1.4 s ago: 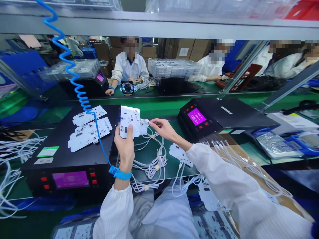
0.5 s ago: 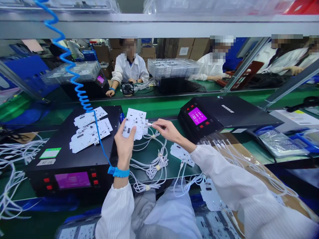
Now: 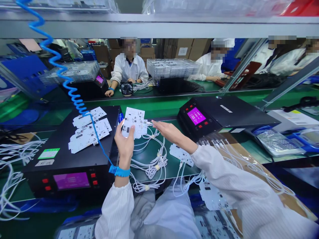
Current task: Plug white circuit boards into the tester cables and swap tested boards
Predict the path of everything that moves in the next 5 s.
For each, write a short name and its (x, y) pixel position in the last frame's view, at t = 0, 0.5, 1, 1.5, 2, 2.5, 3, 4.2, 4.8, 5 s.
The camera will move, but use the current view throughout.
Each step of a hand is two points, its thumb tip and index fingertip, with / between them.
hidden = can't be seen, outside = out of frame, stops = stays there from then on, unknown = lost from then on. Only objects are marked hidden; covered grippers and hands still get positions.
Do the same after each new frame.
white circuit board: (133, 123) (136, 124) (137, 125) (137, 124) (139, 125) (141, 123) (139, 120) (143, 127) hidden hidden
white circuit board: (85, 139) (85, 139) (85, 139) (85, 139) (85, 139) (85, 139) (85, 139) (100, 136) (138, 132) (150, 139)
white circuit board: (98, 127) (98, 127) (98, 127) (98, 127) (98, 127) (98, 127) (98, 127) (101, 128) (141, 124) (152, 131)
white tester cable: (161, 151) (161, 153) (161, 156) (160, 158) (160, 157) (160, 157) (159, 153) (159, 139) hidden hidden
left hand: (134, 124)/(125, 119) (137, 127)/(132, 121) (139, 128)/(133, 120) (139, 128)/(134, 121) (142, 128)/(138, 120) (143, 126)/(140, 117) (112, 147)/(111, 135) (100, 139)/(95, 136) (130, 134)/(108, 120) (148, 139)/(142, 128)
right hand: (156, 128)/(150, 123) (144, 125)/(142, 123) (139, 124)/(138, 122) (138, 123)/(137, 123) (140, 123)/(138, 123) (141, 120)/(138, 121) (139, 113)/(137, 114) unknown

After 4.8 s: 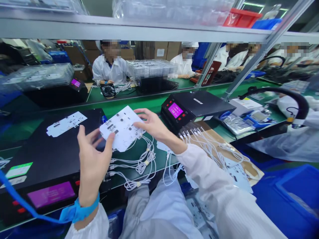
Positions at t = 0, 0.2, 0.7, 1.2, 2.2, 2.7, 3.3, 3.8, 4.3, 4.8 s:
white circuit board: (121, 130) (133, 135) (115, 131) (115, 130) (119, 131) (120, 132) (121, 131) (125, 133) (125, 133) (127, 133)
white circuit board: (123, 123) (134, 128) hidden hidden hidden hidden hidden (114, 123) (115, 122) (119, 124)
left hand: (113, 134)/(88, 123) (132, 136)/(126, 127) (118, 135)/(109, 128) (118, 134)/(109, 128) (124, 135)/(114, 127) (125, 136)/(117, 128) (126, 135)/(117, 127) (128, 132)/(113, 124) (128, 131)/(115, 124) (130, 132)/(118, 125)
right hand: (132, 124)/(132, 113) (144, 127)/(143, 115) (146, 136)/(145, 136) (144, 135)/(145, 134) (141, 133)/(145, 133) (143, 133)/(142, 133) (142, 133)/(141, 133) (142, 134)/(141, 133) (139, 133)/(139, 133) (132, 129)/(130, 124)

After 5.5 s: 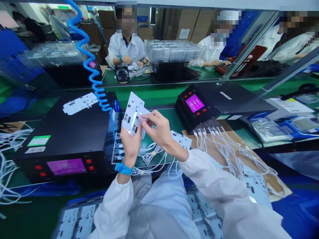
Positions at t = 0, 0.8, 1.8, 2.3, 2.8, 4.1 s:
white circuit board: (139, 121) (142, 120) (143, 119) (145, 117) (139, 129) hidden
white circuit board: (133, 112) (137, 113) (139, 112) (135, 111) (122, 110) (147, 127)
white tester cable: (142, 172) (142, 172) (142, 172) (142, 172) (142, 172) (149, 166)
left hand: (143, 122)/(133, 115) (144, 123)/(138, 116) (144, 123)/(138, 116) (142, 118)/(138, 113) (120, 118)/(123, 112) (143, 129)/(141, 123)
right hand: (142, 119)/(139, 118) (144, 119)/(141, 119) (144, 119)/(141, 119) (144, 114)/(143, 114) (139, 123)/(136, 124) (167, 147)/(162, 149)

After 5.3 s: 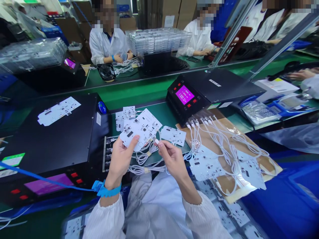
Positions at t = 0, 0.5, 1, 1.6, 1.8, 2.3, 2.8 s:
white circuit board: (141, 129) (139, 126) (140, 126) (140, 130) (141, 134) (138, 137) (140, 138)
white tester cable: (146, 169) (146, 167) (145, 166) (146, 164) (142, 166) (140, 166) (143, 165)
left hand: (138, 135)/(136, 127) (138, 133)/(134, 124) (144, 132)/(138, 124) (138, 133)/(138, 130) (139, 138)/(137, 133) (140, 141)/(138, 133) (143, 142)/(141, 133)
right hand: (159, 142)/(153, 145) (156, 139)/(154, 140) (156, 138)/(156, 139) (156, 141)/(153, 137) (146, 141)/(144, 135) (145, 136)/(143, 133) (146, 134)/(143, 131)

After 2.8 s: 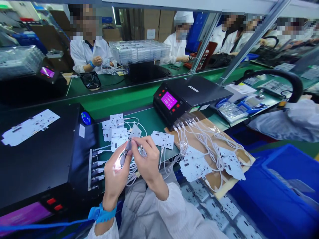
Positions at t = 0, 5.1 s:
white circuit board: (128, 147) (112, 160)
white tester cable: (133, 176) (92, 237)
left hand: (131, 151)/(129, 142) (172, 193)/(168, 174)

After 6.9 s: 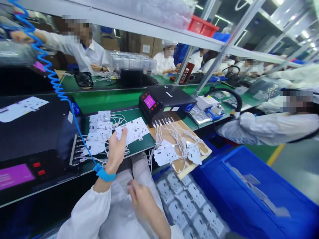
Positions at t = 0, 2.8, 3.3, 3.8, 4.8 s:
white circuit board: (133, 131) (167, 142) (163, 137) (152, 133) (163, 138)
left hand: (127, 127)/(127, 127) (175, 145)/(174, 136) (165, 137)/(164, 135) (154, 133)/(153, 131) (166, 139)/(165, 138)

